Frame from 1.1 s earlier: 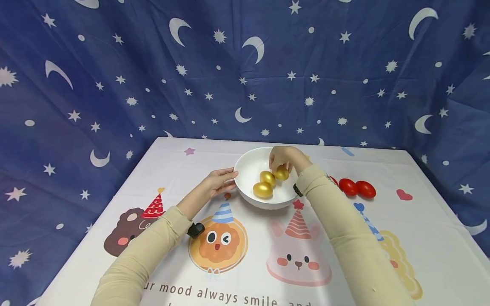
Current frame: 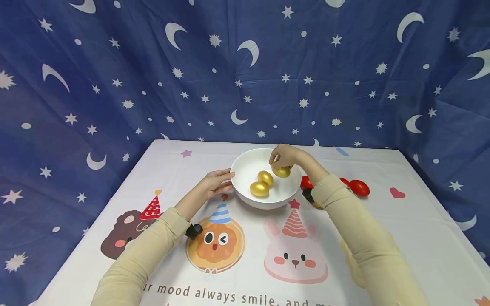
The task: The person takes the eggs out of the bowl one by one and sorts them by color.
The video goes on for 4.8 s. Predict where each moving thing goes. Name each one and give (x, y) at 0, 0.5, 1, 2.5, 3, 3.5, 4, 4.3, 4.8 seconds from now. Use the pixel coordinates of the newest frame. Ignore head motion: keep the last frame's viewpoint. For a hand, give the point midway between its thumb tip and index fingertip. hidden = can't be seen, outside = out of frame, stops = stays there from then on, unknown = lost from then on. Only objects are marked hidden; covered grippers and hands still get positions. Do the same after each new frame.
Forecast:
golden egg: (281, 170) (282, 172) (285, 176) (332, 195) (342, 200) stops
right hand: (272, 167) (273, 168) (277, 174) (323, 192) (333, 198) stops

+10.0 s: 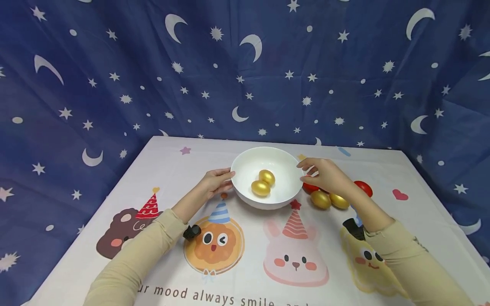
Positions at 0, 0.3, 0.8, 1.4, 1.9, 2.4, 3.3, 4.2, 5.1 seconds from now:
right hand: (299, 175) (289, 170) (274, 158) (265, 155) (258, 159) (256, 165) (259, 175) (263, 172) (262, 169)

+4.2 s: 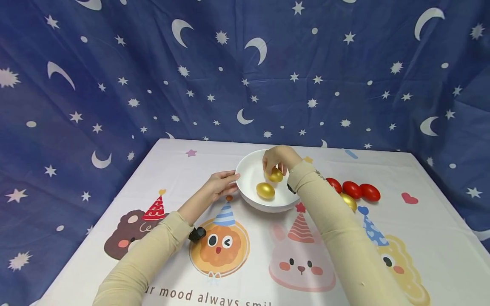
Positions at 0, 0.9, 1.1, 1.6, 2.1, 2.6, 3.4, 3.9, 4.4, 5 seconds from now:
golden egg: (275, 175) (276, 174) (277, 175) (277, 175) (283, 179) (287, 181) (296, 188) (311, 196) (327, 204) (349, 210)
right hand: (268, 175) (267, 172) (268, 173) (269, 170) (276, 176) (282, 180) (290, 189) (304, 197) (321, 204) (340, 212)

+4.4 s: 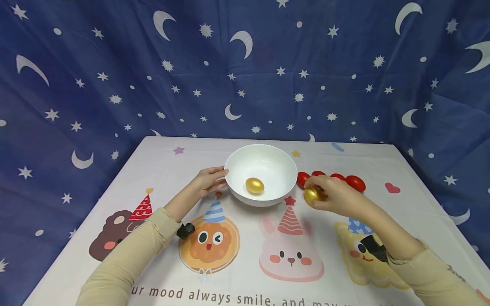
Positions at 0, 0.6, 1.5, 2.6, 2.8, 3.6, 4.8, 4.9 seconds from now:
golden egg: (314, 196) (336, 202) (355, 198) stops
right hand: (308, 197) (328, 204) (346, 201) (345, 198) (345, 198) (346, 198) (337, 191) (335, 191)

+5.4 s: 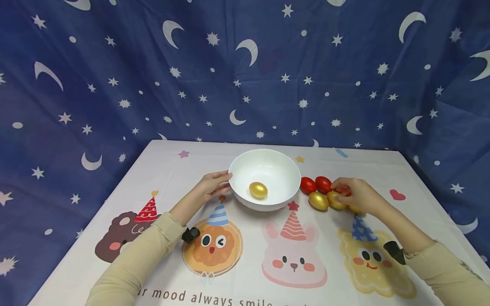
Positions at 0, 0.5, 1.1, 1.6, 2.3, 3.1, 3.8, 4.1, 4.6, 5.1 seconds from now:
right hand: (331, 195) (314, 191) (289, 182) (276, 176) (267, 164) (253, 171) (247, 182) (247, 184) (251, 189) (254, 192)

